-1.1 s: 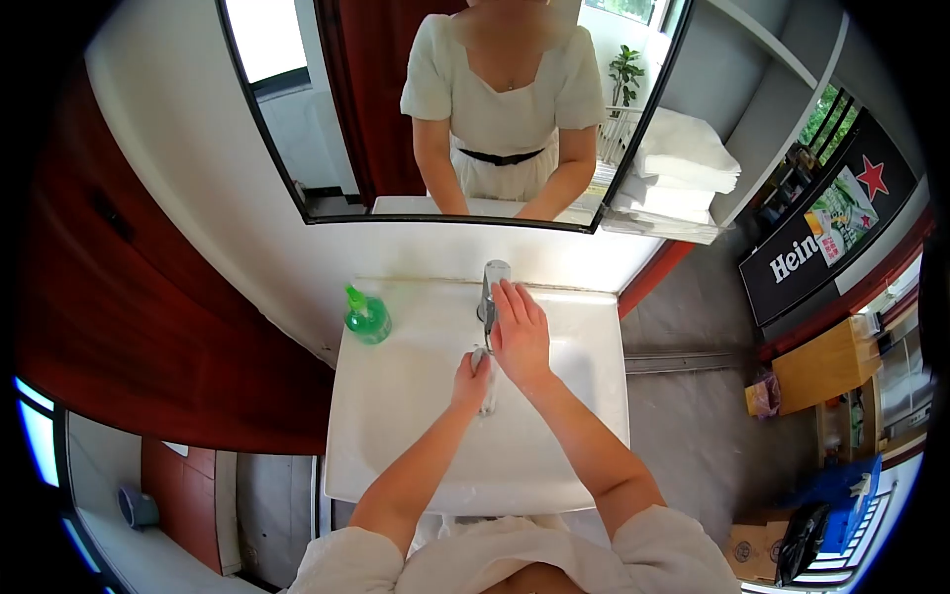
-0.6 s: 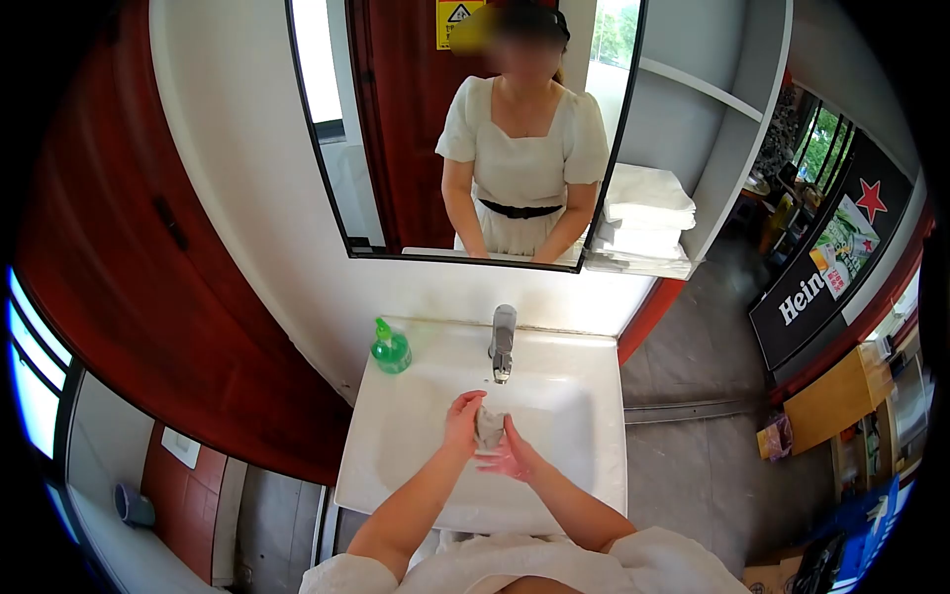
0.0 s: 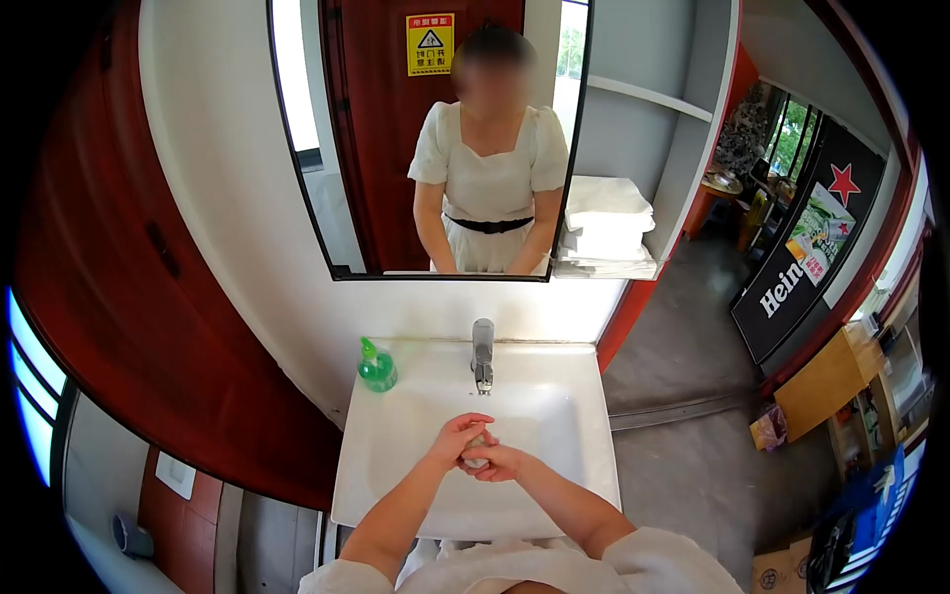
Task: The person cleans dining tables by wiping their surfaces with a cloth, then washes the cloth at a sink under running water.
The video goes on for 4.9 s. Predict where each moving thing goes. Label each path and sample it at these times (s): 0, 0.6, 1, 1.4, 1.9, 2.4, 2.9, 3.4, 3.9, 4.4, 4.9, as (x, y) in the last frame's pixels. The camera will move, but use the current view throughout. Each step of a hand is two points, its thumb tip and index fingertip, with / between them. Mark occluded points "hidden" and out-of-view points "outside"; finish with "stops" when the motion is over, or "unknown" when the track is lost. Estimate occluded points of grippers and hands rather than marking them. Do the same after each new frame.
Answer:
white cleaning cloth: (475, 450) (452, 459) (449, 471) (468, 460) (465, 465) (494, 476) (567, 483) (722, 481) (747, 410) (741, 317) (697, 264)
left hand: (482, 422)/(490, 422) (436, 428)/(450, 434) (441, 440)/(446, 450) (450, 457)/(457, 449) (450, 448)/(452, 446) (454, 440)/(472, 444) (563, 448)/(568, 454) (723, 459)/(726, 467) (743, 393)/(746, 399) (739, 311)/(738, 316) (692, 253)/(688, 256)
right hand: (464, 450)/(462, 455) (448, 472)/(453, 470) (441, 479)/(459, 466) (475, 460)/(474, 463) (490, 433)/(484, 421) (457, 441)/(459, 445) (556, 484)/(558, 472) (727, 485)/(735, 468) (753, 413)/(757, 400) (751, 322)/(749, 311) (724, 263)/(720, 259)

